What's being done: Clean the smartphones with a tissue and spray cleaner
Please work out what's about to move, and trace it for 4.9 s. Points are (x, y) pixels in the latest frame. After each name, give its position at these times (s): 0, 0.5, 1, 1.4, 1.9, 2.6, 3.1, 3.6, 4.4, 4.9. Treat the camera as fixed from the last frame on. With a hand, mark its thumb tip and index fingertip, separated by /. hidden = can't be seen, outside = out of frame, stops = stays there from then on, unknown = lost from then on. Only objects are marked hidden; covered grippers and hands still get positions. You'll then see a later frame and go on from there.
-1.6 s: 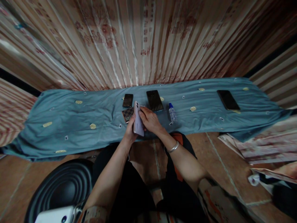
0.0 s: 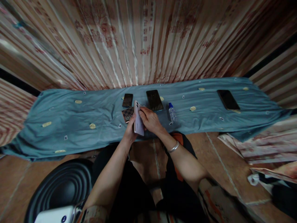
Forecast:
lavender smartphone: (138, 119) (138, 119) (136, 118) (137, 119) (138, 119) (135, 117) (135, 115) (137, 116) (133, 114) (131, 114)
left hand: (135, 113)/(140, 112) (134, 113)/(141, 112) (133, 112)/(139, 111) (134, 114)/(138, 111) (135, 114)/(139, 110) (132, 112)/(137, 111) (131, 112)/(137, 109) (134, 113)/(138, 110) (129, 111)/(135, 110) (128, 111)/(134, 111)
right hand: (139, 112)/(137, 110) (140, 112)/(136, 110) (139, 114)/(134, 111) (139, 115)/(135, 110) (138, 116)/(134, 109) (138, 115)/(134, 110) (138, 114)/(132, 108) (138, 113)/(132, 106) (136, 118)/(127, 112) (136, 119)/(126, 114)

